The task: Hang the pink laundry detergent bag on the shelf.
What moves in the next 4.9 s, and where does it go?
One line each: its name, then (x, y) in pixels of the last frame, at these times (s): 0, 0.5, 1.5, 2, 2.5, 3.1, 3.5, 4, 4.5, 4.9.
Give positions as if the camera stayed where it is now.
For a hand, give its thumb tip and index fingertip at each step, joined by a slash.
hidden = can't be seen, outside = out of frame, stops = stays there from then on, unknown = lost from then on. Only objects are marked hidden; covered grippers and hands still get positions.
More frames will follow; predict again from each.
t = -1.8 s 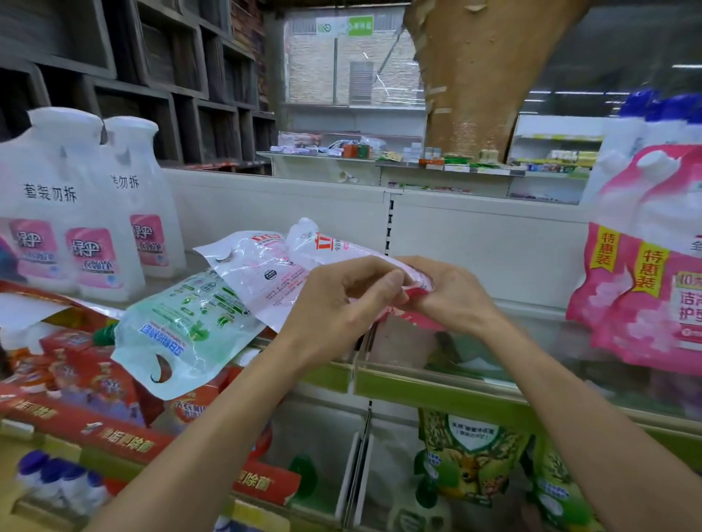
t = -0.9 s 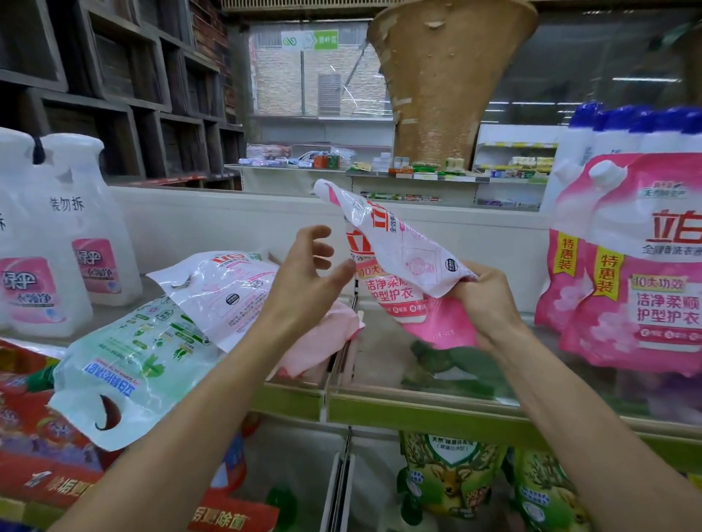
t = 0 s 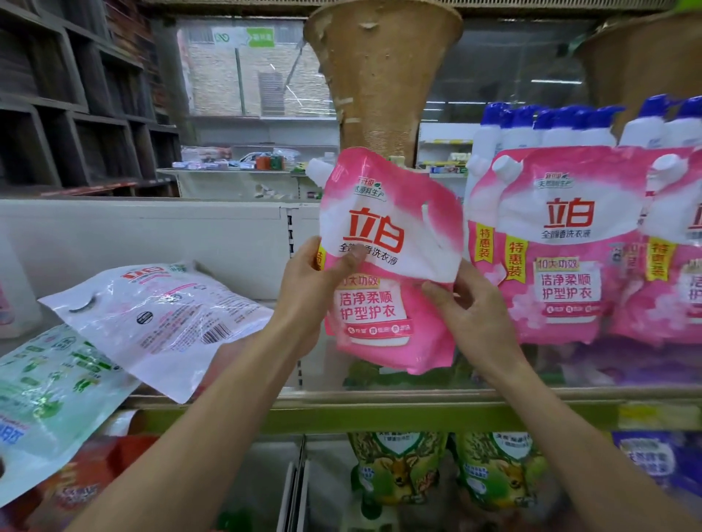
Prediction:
pink laundry detergent bag: (389, 261) (402, 252) (404, 256) (408, 257) (403, 257) (405, 255) (408, 256) (408, 249) (403, 237) (405, 233)
left hand: (360, 251)/(353, 245) (325, 229)/(334, 234) (323, 189)/(344, 199) (320, 187)/(342, 217) (350, 282)/(358, 275) (359, 278)/(359, 276) (364, 321)/(366, 293) (376, 327)/(370, 290) (381, 304)/(371, 268) (382, 294)/(370, 262)
right hand: (422, 284)/(424, 253) (462, 243)/(441, 250) (483, 229)/(456, 250) (486, 242)/(463, 267) (430, 336)/(437, 299) (426, 335)/(438, 304) (417, 366)/(441, 306) (417, 342)/(441, 303) (420, 314)/(438, 291) (419, 306)/(443, 283)

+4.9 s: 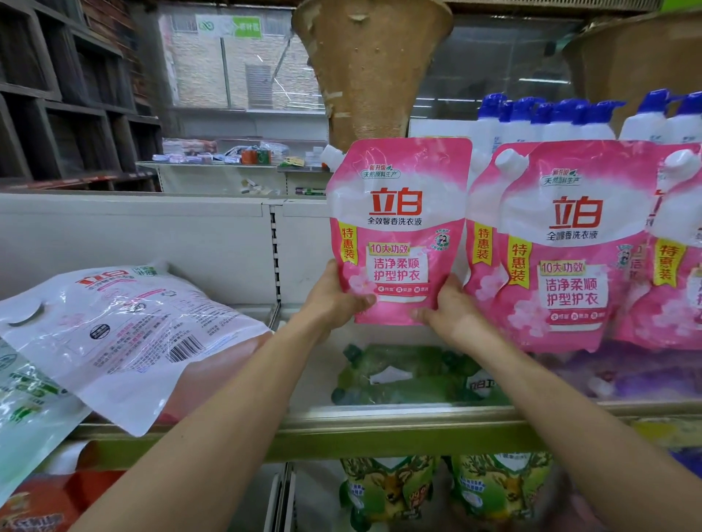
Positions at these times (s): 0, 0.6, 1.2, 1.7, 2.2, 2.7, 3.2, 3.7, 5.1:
pink laundry detergent bag: (134, 340) (134, 340) (134, 340) (134, 340) (134, 340) (131, 332) (156, 319) (210, 285) (295, 267)
left hand: (374, 299)/(360, 264) (374, 298)/(358, 265) (371, 271)/(349, 256) (358, 285)/(337, 261) (212, 270)/(223, 256) (26, 326)/outside (80, 308)/outside (157, 286)/(152, 281) (231, 254)/(236, 255)
right hand: (413, 310)/(438, 286) (414, 313)/(441, 287) (398, 312)/(399, 304) (361, 324)/(352, 314) (201, 317)/(208, 292) (57, 410)/(161, 286) (157, 340)/(177, 283) (211, 320)/(216, 293) (325, 278)/(322, 260)

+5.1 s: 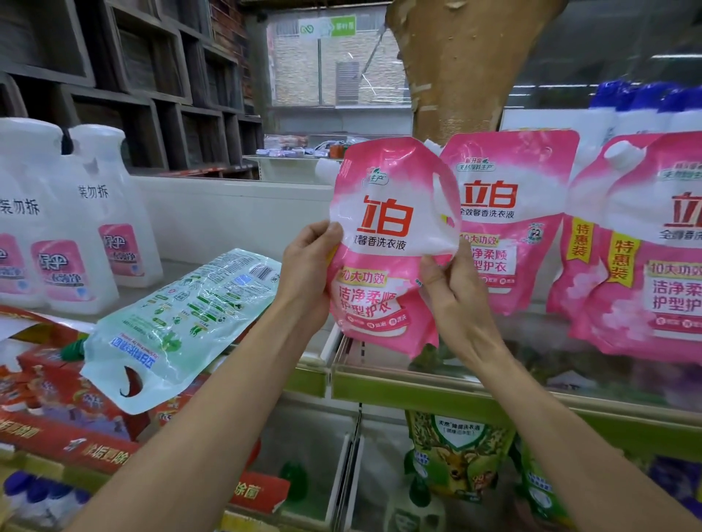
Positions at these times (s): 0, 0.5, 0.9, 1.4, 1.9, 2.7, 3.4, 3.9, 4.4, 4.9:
pink laundry detergent bag: (389, 247) (403, 236) (401, 239) (410, 239) (407, 236) (410, 239) (462, 238) (492, 237) (505, 236) (506, 236)
left hand: (342, 230)/(345, 232) (318, 205)/(322, 215) (333, 171)/(346, 189) (351, 165)/(352, 166) (343, 155)/(355, 166) (352, 226)/(366, 241) (430, 307)/(420, 263) (463, 298)/(444, 255) (478, 295)/(452, 250) (475, 294)/(452, 259)
right hand: (420, 255)/(418, 240) (466, 226)/(462, 241) (456, 259)/(449, 254) (468, 259)/(455, 261) (470, 271)/(455, 265) (468, 272)/(465, 261) (524, 268)/(524, 253) (502, 328)/(538, 271) (526, 317)/(554, 278) (527, 322)/(554, 295)

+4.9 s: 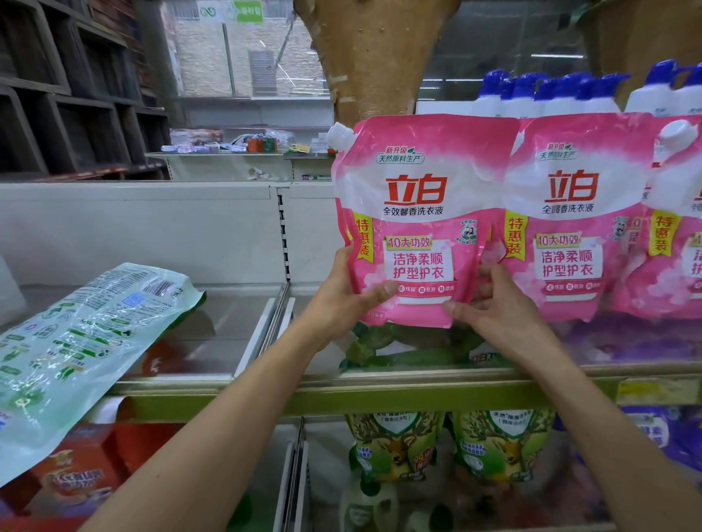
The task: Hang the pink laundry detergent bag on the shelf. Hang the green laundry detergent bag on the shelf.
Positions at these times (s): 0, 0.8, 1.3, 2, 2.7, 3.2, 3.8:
green laundry detergent bag: (77, 349) (77, 349) (77, 349) (77, 349) (77, 349) (77, 349) (75, 367)
left hand: (393, 283)/(369, 250) (400, 290)/(367, 247) (376, 262)/(365, 252) (368, 265)/(350, 252) (296, 311)/(292, 289) (96, 324)/(105, 301) (80, 329)/(58, 293)
right hand: (443, 304)/(464, 274) (444, 310)/(461, 279) (445, 306)/(463, 280) (454, 301)/(458, 300) (358, 347)/(345, 339) (175, 368)/(153, 328) (145, 361)/(111, 288)

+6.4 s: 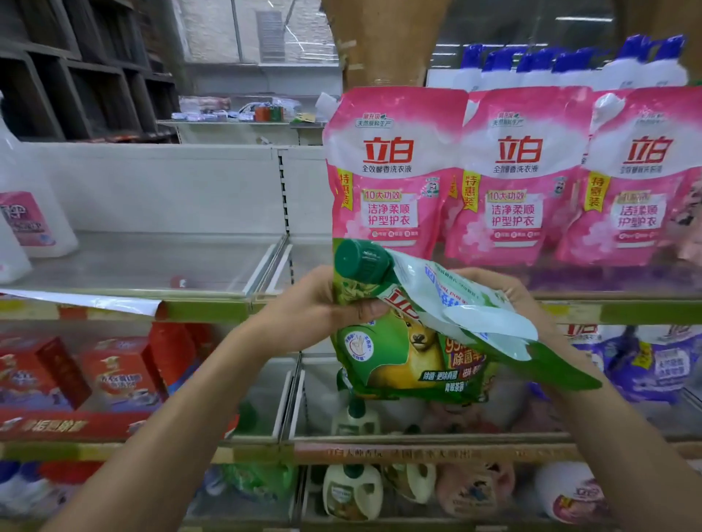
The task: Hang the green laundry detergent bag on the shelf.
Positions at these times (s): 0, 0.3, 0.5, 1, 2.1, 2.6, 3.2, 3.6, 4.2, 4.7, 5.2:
green laundry detergent bag: (433, 327) (426, 395) (414, 430) (388, 437) (368, 388) (373, 371) (380, 372) stops
left hand: (377, 311)/(396, 295) (380, 378)/(406, 371) (389, 406)/(414, 384) (346, 413)/(356, 416) (350, 385)/(350, 368) (331, 342)/(341, 345) (352, 330)/(348, 325) (353, 338)/(343, 329) (364, 439)/(347, 396) (369, 426)/(348, 393) (376, 432)/(349, 391)

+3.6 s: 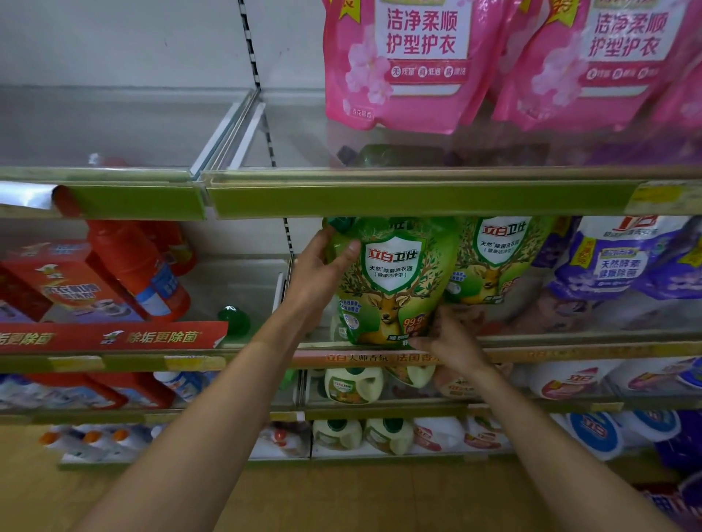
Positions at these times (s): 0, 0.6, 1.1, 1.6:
left hand: (359, 238)/(344, 227) (369, 346)/(349, 302) (374, 332)/(350, 298) (384, 341)/(352, 297)
right hand: (403, 345)/(422, 311) (402, 347)/(434, 294) (402, 335)/(430, 293) (407, 349)/(435, 297)

